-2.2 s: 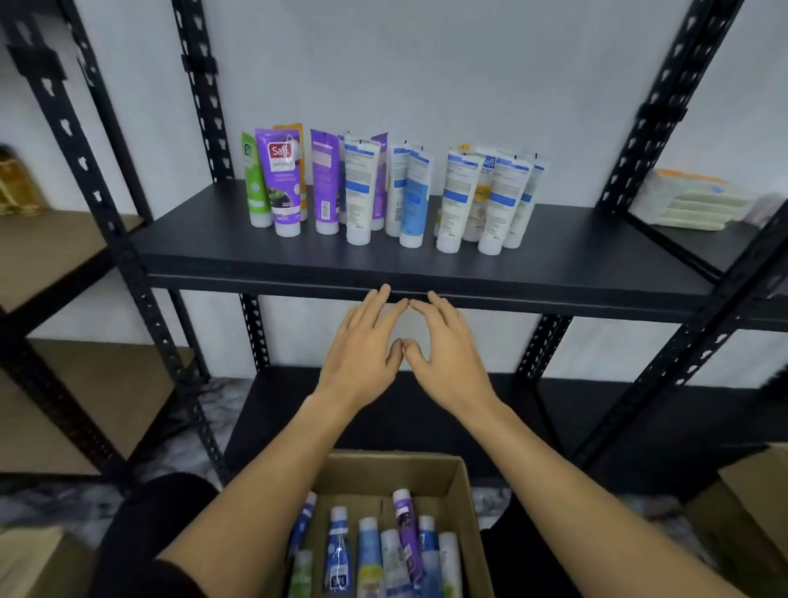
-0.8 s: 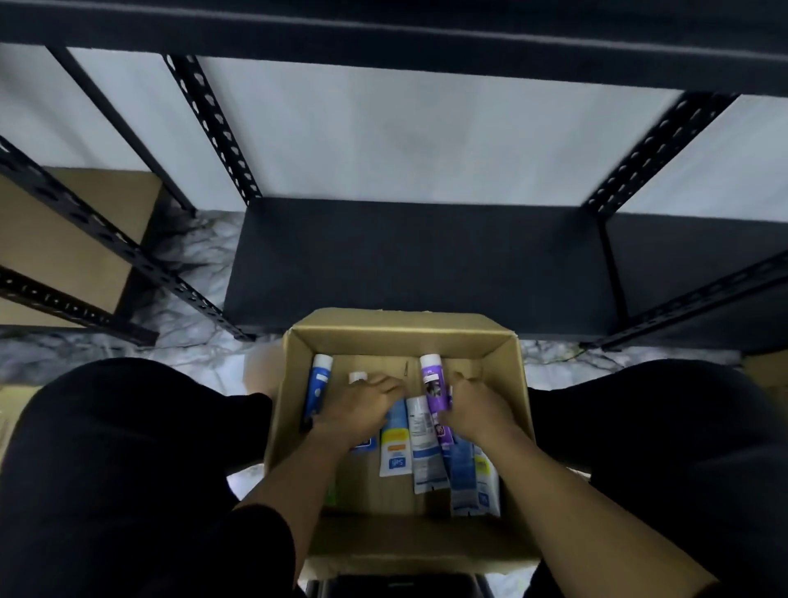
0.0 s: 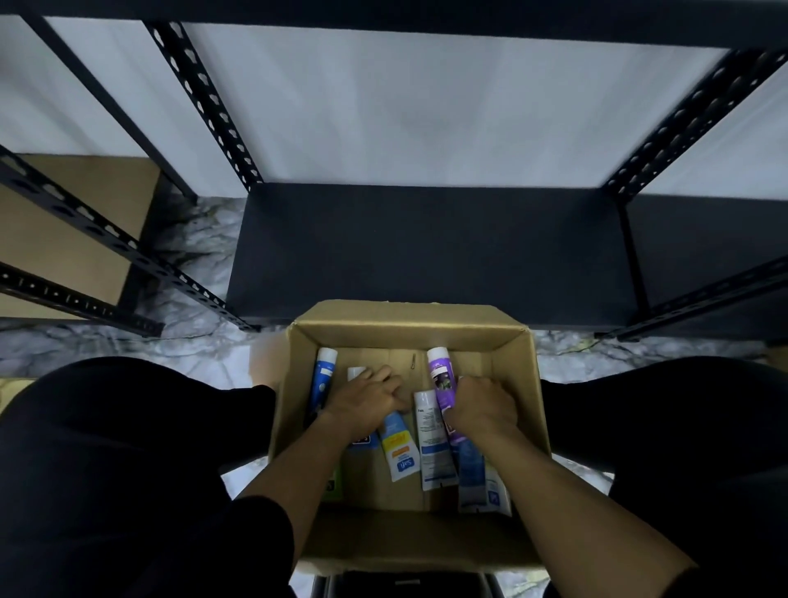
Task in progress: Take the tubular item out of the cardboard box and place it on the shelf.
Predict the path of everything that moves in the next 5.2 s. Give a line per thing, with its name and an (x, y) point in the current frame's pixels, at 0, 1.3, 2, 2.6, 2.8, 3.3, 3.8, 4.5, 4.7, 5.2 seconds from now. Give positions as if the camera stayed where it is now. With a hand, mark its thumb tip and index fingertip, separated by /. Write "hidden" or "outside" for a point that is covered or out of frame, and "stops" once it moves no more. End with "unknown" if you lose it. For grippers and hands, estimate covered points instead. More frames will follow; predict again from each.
white, yellow and blue Safi tube: (399, 446) (371, 311) hidden hidden hidden hidden hidden hidden hidden hidden
purple Safi tube: (445, 392) (473, 318) hidden hidden hidden hidden hidden hidden hidden hidden
left hand: (385, 419)/(409, 401) (378, 327)/(355, 306) unknown
right hand: (443, 399)/(457, 394) (487, 298)/(503, 270) unknown

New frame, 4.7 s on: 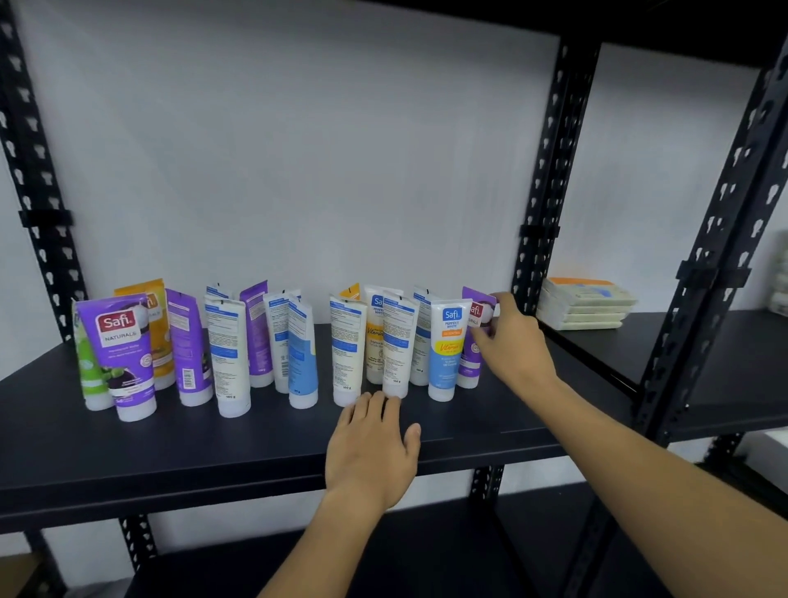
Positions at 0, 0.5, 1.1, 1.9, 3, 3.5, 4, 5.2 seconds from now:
left hand: (413, 416)/(397, 386) (412, 417)/(398, 384) (412, 419)/(395, 386) outside/(289, 547) outside outside outside outside
right hand: (473, 328)/(488, 304) (469, 330)/(478, 319) (480, 365)/(492, 345) (366, 585)/(386, 509) outside outside outside outside

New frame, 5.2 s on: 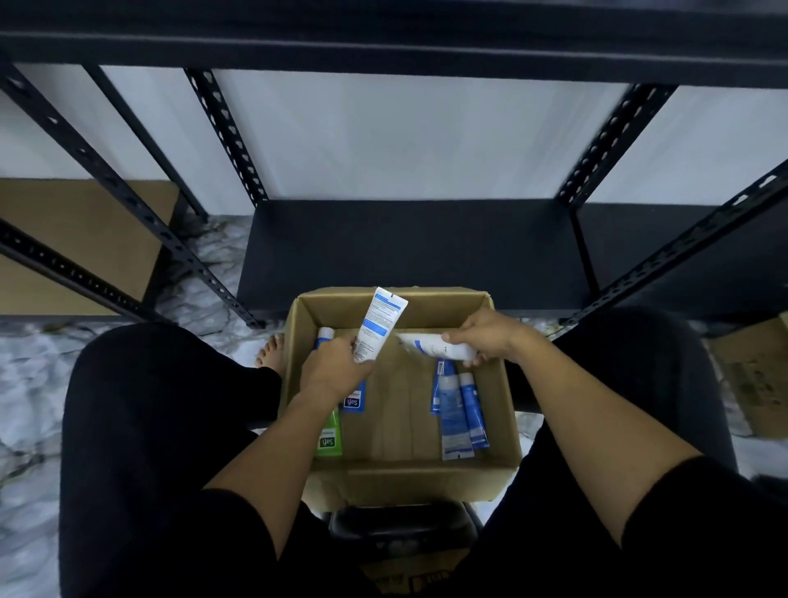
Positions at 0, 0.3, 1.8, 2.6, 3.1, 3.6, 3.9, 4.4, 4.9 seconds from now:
white tube with blue bands: (377, 327) (375, 316) outside outside outside outside stops
white tube with yellow patch: (437, 346) (425, 324) hidden outside outside outside outside outside outside
left hand: (375, 360)/(359, 340) (380, 351)/(368, 332) outside outside outside outside outside outside outside
right hand: (440, 337)/(456, 351) (434, 332)/(436, 322) outside outside outside outside outside outside outside

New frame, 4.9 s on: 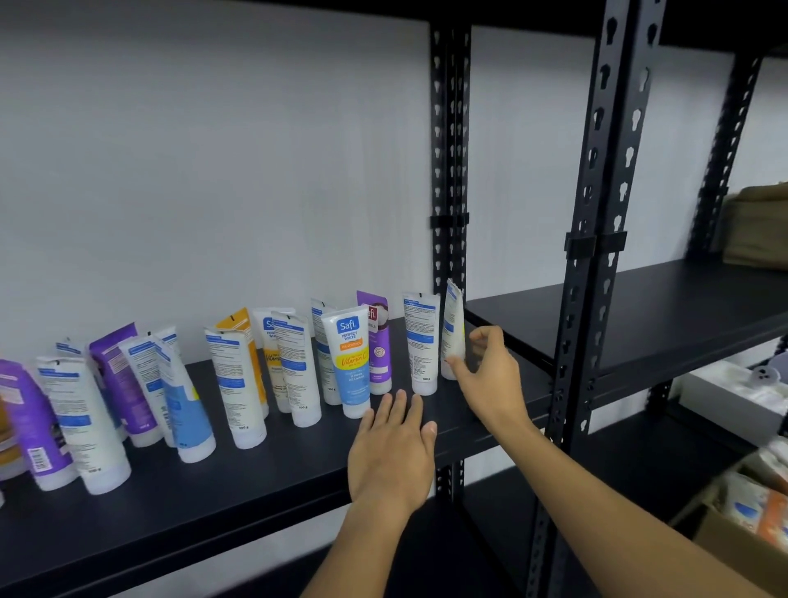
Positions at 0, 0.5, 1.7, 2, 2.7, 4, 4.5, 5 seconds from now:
left hand: (429, 416)/(418, 385) (429, 424)/(418, 384) (376, 519)/(366, 447) outside outside outside outside outside
right hand: (449, 356)/(469, 338) (420, 360)/(435, 336) (406, 472)/(421, 415) outside/(331, 549) outside outside outside outside

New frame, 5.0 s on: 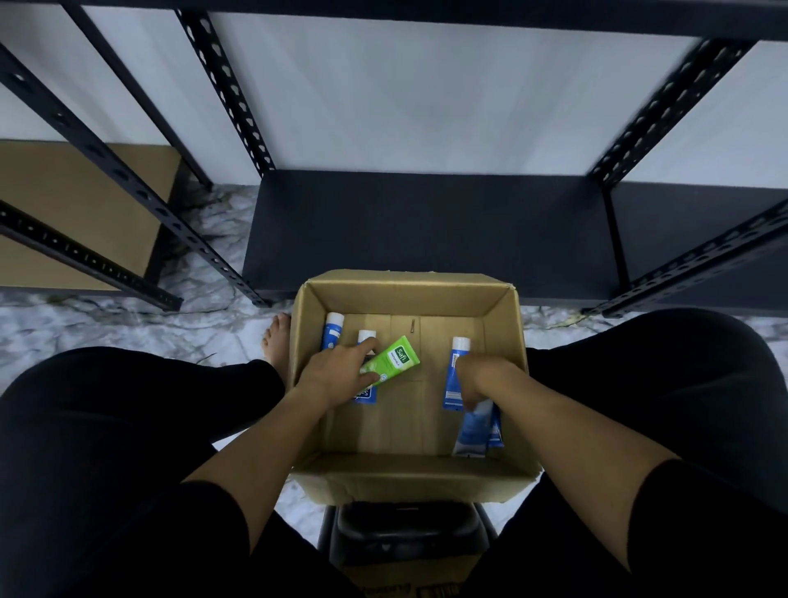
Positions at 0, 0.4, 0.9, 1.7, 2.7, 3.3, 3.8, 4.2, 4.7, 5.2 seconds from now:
green Safi tube: (389, 361) (379, 343) (360, 327) outside hidden outside outside outside outside outside
light blue and white Safi tube: (474, 428) (449, 375) (435, 344) outside outside outside outside outside outside outside
left hand: (379, 372)/(377, 348) (374, 351)/(366, 331) (362, 328)/(353, 302) (228, 79)/outside unknown
right hand: (469, 410)/(469, 379) (452, 370)/(460, 369) (447, 359)/(443, 343) (343, 98)/outside outside outside outside outside outside (217, 15)/outside

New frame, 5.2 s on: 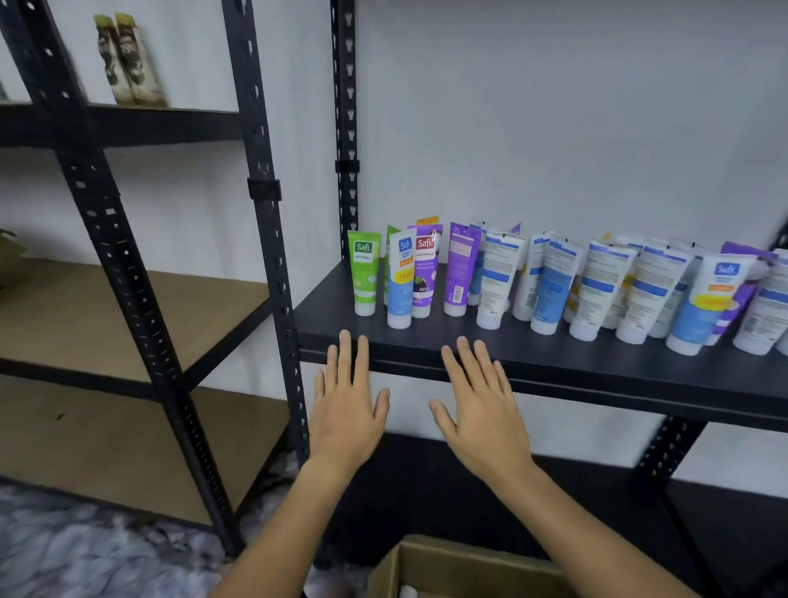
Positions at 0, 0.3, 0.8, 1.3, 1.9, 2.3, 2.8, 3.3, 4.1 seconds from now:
left hand: (384, 383)/(362, 336) (418, 505)/(407, 454) outside/(480, 589) outside outside outside outside outside outside/(462, 590)
right hand: (434, 396)/(448, 345) (480, 509)/(488, 456) outside/(548, 595) outside outside outside outside outside outside

